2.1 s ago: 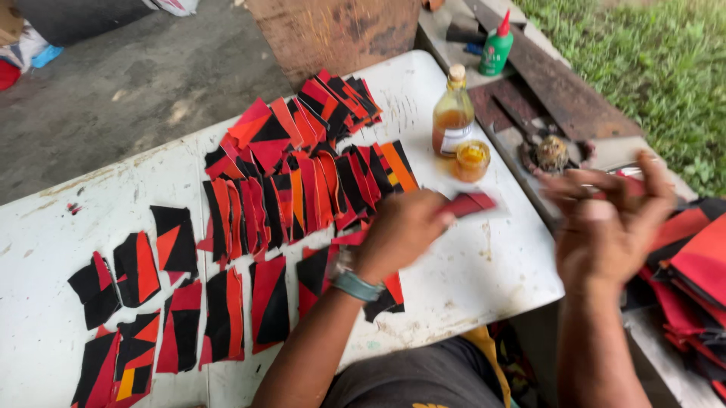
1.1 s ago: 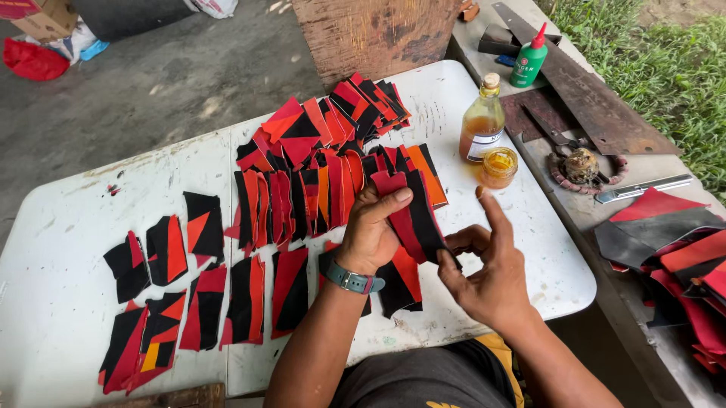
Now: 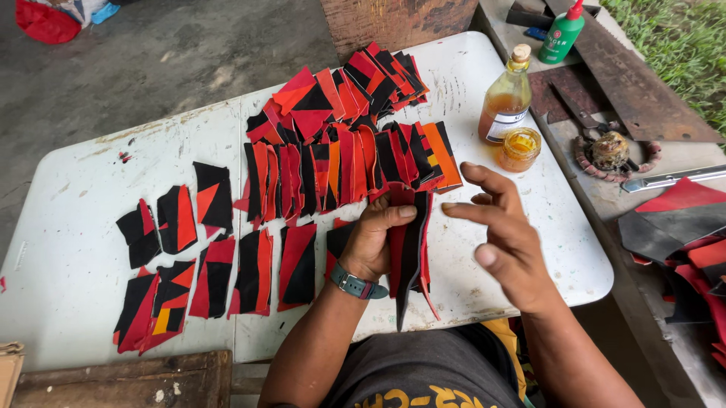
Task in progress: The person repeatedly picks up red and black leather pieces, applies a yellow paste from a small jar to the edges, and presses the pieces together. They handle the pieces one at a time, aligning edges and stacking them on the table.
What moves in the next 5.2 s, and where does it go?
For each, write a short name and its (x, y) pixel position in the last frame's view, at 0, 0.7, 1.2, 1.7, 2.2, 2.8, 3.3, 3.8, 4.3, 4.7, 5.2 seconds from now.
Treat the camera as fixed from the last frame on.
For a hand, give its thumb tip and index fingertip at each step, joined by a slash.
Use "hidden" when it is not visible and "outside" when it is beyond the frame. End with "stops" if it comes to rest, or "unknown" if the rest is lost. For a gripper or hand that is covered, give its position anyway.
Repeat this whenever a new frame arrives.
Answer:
red leather stack with black stripe: (411, 249) (407, 255) (402, 254) (399, 243) (403, 248) (394, 211) (398, 214) (405, 205) (420, 203) (408, 209) (403, 208)
left hand: (410, 210)/(420, 196) (406, 212)/(418, 206) (401, 213)/(414, 202) (395, 203)/(406, 196) (397, 205)/(405, 195) (386, 182)/(383, 174) (396, 212)/(401, 193) (403, 202)/(411, 189) (417, 202)/(425, 186) (405, 207)/(416, 191) (403, 207)/(412, 193)
right hand: (476, 248)/(450, 206) (447, 264)/(438, 202) (435, 242)/(434, 186) (426, 290)/(421, 239) (436, 292)/(421, 235) (424, 253)/(469, 171) (457, 240)/(475, 189) (521, 169)/(520, 147) (460, 241)/(461, 182) (443, 249)/(439, 186) (436, 282)/(432, 229)

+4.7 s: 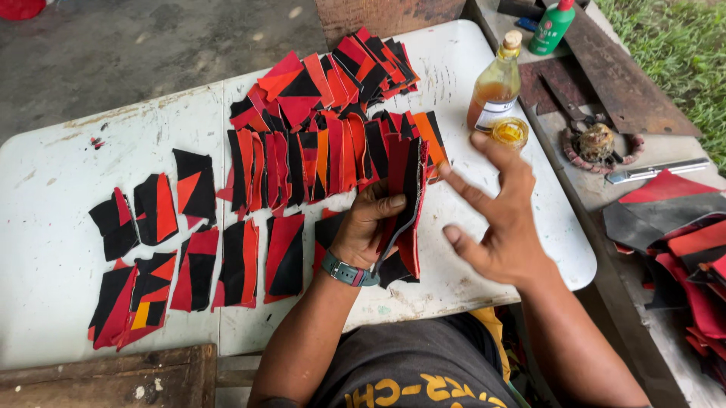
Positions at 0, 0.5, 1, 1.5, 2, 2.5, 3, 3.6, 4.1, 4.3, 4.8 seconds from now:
red leather stack with black stripe: (404, 198) (399, 197) (388, 180) (385, 177) (385, 179) (384, 170) (398, 168) (403, 158) (404, 162) (398, 157) (399, 167)
left hand: (401, 197)/(412, 180) (399, 197)/(407, 183) (393, 183)/(392, 171) (403, 203)/(404, 173) (395, 206)/(399, 174) (392, 202)/(395, 168) (404, 198)/(408, 177) (414, 188)/(416, 158) (415, 190)/(420, 165) (410, 192)/(414, 164) (408, 194)/(413, 176)
right hand: (442, 239)/(438, 175) (435, 272)/(431, 218) (423, 252)/(448, 190) (436, 246)/(461, 180) (437, 259)/(440, 209) (490, 161)/(500, 132) (493, 163)/(503, 135) (496, 239)/(490, 199) (451, 258)/(446, 200) (458, 295)/(435, 244) (439, 267)/(433, 214)

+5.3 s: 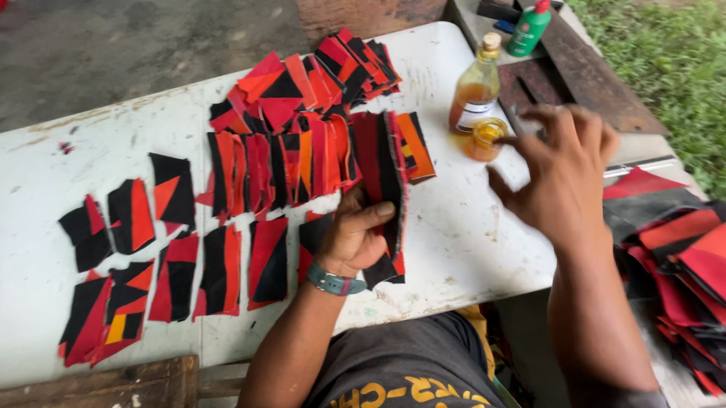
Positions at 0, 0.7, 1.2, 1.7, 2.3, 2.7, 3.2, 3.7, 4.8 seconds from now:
red leather stack with black stripe: (381, 176) (400, 169) (390, 168) (385, 173) (393, 187) (396, 192) (379, 175) (389, 197) (356, 211)
left hand: (389, 207)/(393, 180) (402, 202)/(407, 177) (396, 199)/(403, 174) (391, 202)/(399, 182) (394, 223)/(402, 193) (394, 227)/(404, 200) (387, 205)/(391, 181) (382, 230)/(396, 199) (356, 214)/(351, 183)
right hand: (482, 176)/(489, 147) (457, 236)/(450, 180) (440, 279)/(420, 221) (428, 298)/(420, 244) (428, 261)/(426, 206) (443, 282)/(424, 220) (426, 323)/(407, 265) (420, 261)/(418, 208) (491, 218)/(500, 169)

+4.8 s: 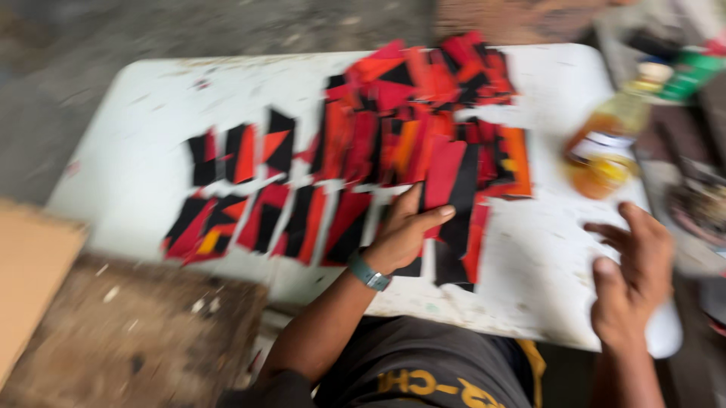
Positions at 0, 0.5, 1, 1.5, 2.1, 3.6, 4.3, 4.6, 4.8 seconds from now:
red leather stack with black stripe: (454, 206) (142, 117) (162, 195) (160, 205) (158, 211) stops
orange, black and red leather stack: (383, 75) (383, 75) (383, 75) (383, 75) (398, 50) (374, 49) (385, 47) (377, 41) (370, 18)
left hand: (449, 210)/(451, 179) (153, 139)/(134, 137) (146, 200)/(134, 193) (162, 177)/(139, 169) (429, 70)/(414, 53) (367, 24)/(365, 28) (421, 70)/(408, 59) (394, 50)/(390, 44) (344, 14)/(340, 15)
right hand: (604, 252)/(627, 206) (572, 241)/(570, 229) unknown

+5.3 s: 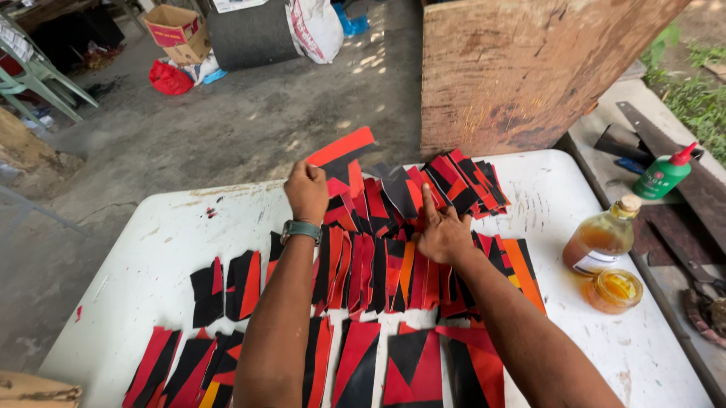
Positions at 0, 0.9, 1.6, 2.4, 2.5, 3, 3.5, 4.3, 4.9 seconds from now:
orange, black and red leather stack: (341, 163) outside outside outside outside outside outside outside outside
left hand: (311, 164)/(309, 168) (476, 305)/(480, 295) outside/(591, 396) (563, 381)/(564, 364) (566, 378)/(562, 366) outside outside (584, 386)/(580, 358) outside/(575, 369)
right hand: (415, 238)/(432, 183) (541, 387)/(576, 301) (683, 407)/outside (628, 357)/(639, 325) (640, 365)/(650, 336) outside/(725, 386) outside outside/(717, 391) outside

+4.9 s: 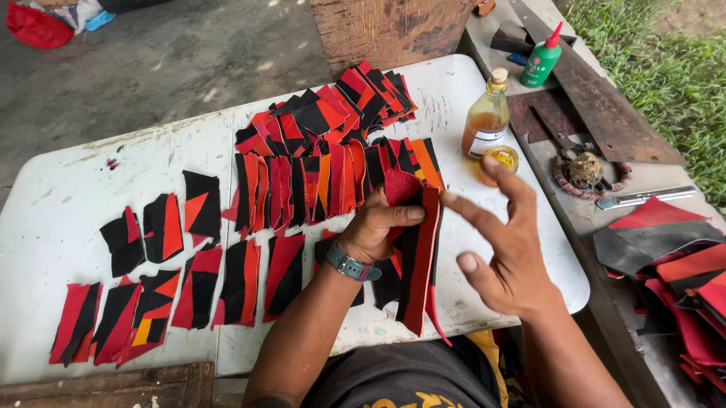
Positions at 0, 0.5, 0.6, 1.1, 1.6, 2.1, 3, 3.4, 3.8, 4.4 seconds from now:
orange, black and red leather stack: (419, 252) (419, 254) (420, 255) (394, 250) (396, 249) (414, 250) (410, 233) (411, 211) (400, 207) (397, 221)
left hand: (418, 210)/(434, 185) (416, 213)/(429, 189) (416, 214)/(428, 190) (390, 216)/(398, 182) (394, 214)/(404, 187) (416, 215)/(428, 184) (400, 197)/(403, 175) (377, 231)/(405, 185) (388, 214)/(402, 194) (393, 219)/(401, 194)
right hand: (468, 257)/(458, 201) (474, 263)/(449, 215) (473, 268)/(448, 221) (486, 187)/(492, 159) (499, 199)/(506, 173) (475, 269)/(451, 216) (441, 294)/(449, 233) (441, 250)/(493, 171) (429, 247)/(476, 169) (428, 278)/(428, 212)

